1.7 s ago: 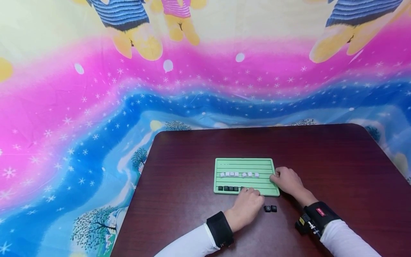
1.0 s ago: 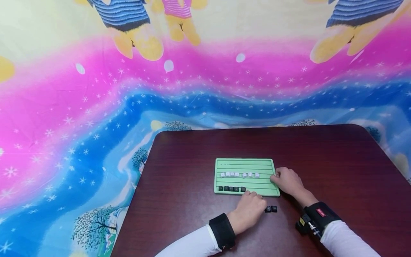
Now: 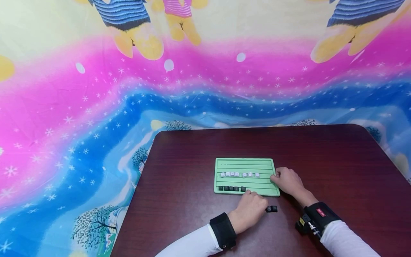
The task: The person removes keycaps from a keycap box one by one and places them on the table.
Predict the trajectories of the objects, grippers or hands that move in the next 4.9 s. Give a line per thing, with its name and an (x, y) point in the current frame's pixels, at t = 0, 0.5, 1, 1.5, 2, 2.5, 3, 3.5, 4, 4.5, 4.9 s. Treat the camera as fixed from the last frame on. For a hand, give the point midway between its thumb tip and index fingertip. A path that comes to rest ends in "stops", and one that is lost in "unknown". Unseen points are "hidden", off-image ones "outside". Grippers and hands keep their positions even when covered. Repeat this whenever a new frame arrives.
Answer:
left hand: (265, 209) (268, 210) (269, 207) (267, 203) (265, 198) (263, 196) (261, 194) (258, 191) (253, 190) (249, 191) (247, 191)

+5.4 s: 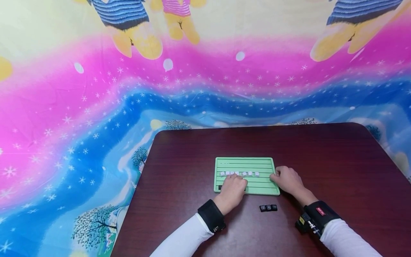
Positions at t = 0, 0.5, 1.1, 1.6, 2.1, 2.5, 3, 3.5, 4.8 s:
black keycap: hidden hidden hidden (247, 188) (247, 187) (248, 189) hidden hidden (258, 207)
left hand: (246, 190) (243, 189) (245, 188) (248, 188) (248, 188) (249, 189) (250, 191) (252, 195) (259, 208)

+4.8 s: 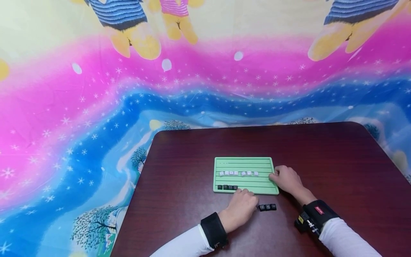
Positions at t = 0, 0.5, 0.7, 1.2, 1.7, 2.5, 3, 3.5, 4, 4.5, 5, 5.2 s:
left hand: (258, 208) (258, 209) (259, 209) (258, 209) (259, 207) (256, 202) (254, 199) (252, 195) (249, 193) (245, 189) (243, 188) (241, 189)

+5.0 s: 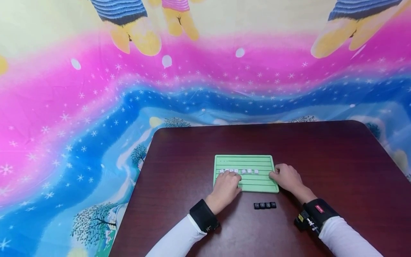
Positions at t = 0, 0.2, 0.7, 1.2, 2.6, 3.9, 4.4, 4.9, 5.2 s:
black keycap: hidden hidden hidden (237, 186) (238, 185) (239, 188) (240, 190) (241, 193) (243, 195)
left hand: (243, 186) (241, 187) (239, 187) (238, 188) (239, 186) (241, 190) (241, 192) (243, 195) (244, 196)

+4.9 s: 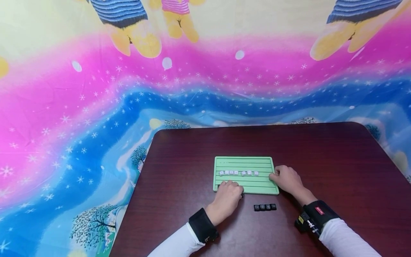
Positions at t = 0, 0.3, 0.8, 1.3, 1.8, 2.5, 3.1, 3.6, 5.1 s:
black keycap: (241, 195) (243, 196) (246, 199) (249, 201) (250, 203) (252, 207) stops
left hand: (243, 197) (244, 197) (247, 200) (249, 202) (251, 204) (252, 208) (253, 209) (253, 209) (250, 201)

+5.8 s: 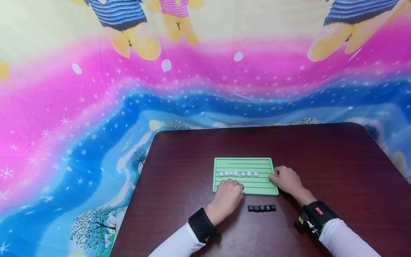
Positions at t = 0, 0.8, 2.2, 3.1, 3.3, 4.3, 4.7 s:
left hand: (245, 195) (239, 189) (234, 190) (232, 189) (234, 189) (236, 191) (238, 192)

